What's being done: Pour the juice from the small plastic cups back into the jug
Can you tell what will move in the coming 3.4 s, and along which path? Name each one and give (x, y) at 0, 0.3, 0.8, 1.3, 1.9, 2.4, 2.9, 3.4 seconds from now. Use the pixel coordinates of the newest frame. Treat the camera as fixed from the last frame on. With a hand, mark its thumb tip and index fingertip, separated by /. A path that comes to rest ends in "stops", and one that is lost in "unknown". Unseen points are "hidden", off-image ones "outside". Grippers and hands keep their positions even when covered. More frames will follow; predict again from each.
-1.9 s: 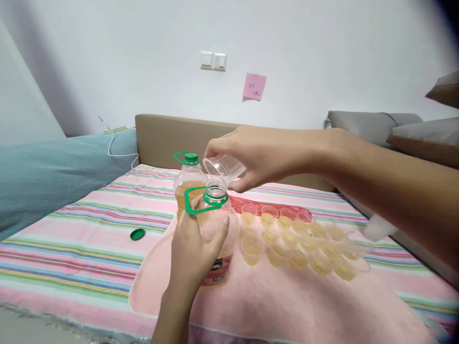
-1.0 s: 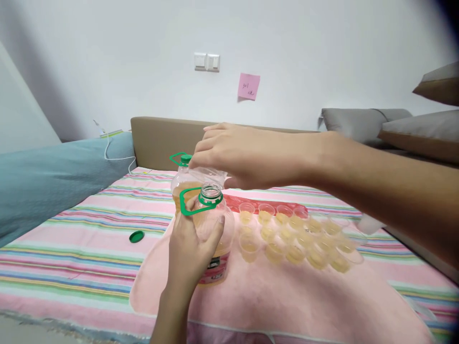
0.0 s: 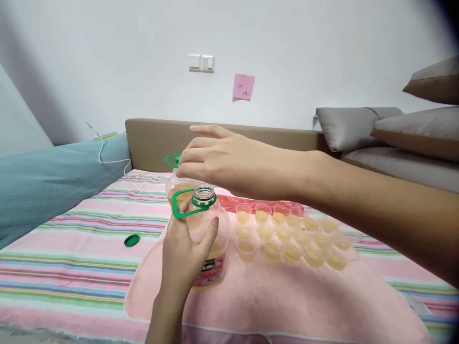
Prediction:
right hand: (206, 171)/(181, 186) (209, 173)/(186, 189) (207, 175)/(189, 193) (206, 165)/(192, 177) (204, 172)/(189, 181) (210, 175)/(188, 192) (208, 175)/(186, 189) (203, 171)/(188, 186)

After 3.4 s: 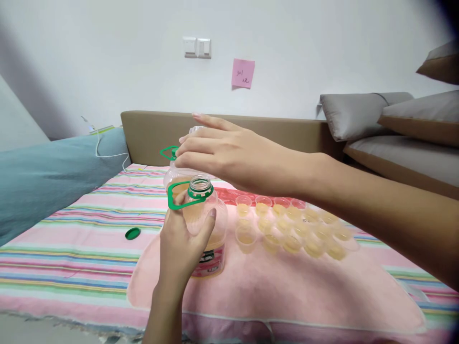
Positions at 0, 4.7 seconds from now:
right hand: (195, 161)/(181, 177) (431, 258)/outside

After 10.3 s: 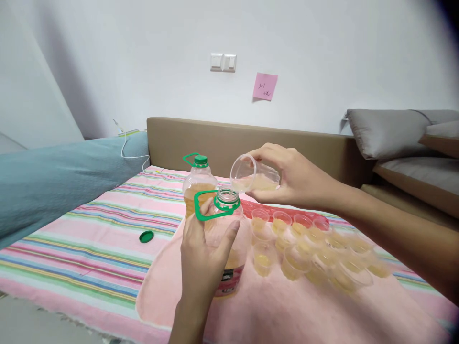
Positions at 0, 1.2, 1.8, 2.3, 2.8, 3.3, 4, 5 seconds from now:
small clear plastic cup: (255, 176) (253, 173) (251, 172) (247, 170) (243, 170) (238, 170) (235, 170) (233, 171)
right hand: (251, 192)/(242, 170) (250, 192)/(237, 165) (248, 190)/(235, 164) (247, 186)/(231, 164) (244, 183)/(227, 165) (240, 185)/(223, 167) (240, 180)/(218, 168) (238, 181)/(210, 178)

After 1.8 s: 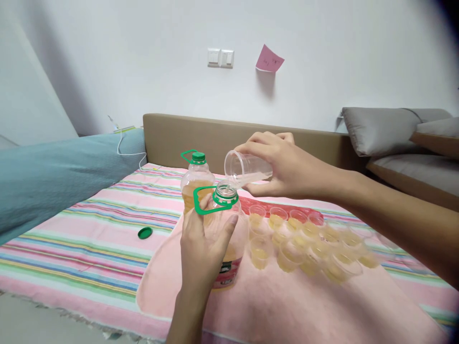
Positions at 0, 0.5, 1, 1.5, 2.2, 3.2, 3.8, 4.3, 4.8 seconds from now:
small clear plastic cup: (247, 168) (244, 167) (240, 166) (235, 166) (233, 166) (231, 167) (231, 167) (232, 165) (235, 165)
right hand: (245, 185)/(233, 161) (244, 182)/(229, 160) (241, 179)/(224, 162) (237, 181)/(220, 163) (237, 176)/(216, 165) (236, 177)/(208, 174) (242, 167)/(213, 168) (241, 166)/(216, 168) (245, 164)/(215, 162)

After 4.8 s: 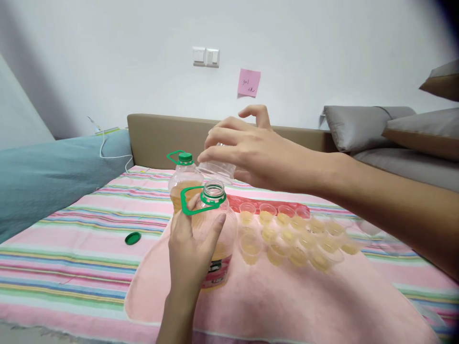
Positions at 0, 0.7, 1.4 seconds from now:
right hand: (228, 163)/(198, 163) (225, 163)/(195, 172) (217, 171)/(192, 179)

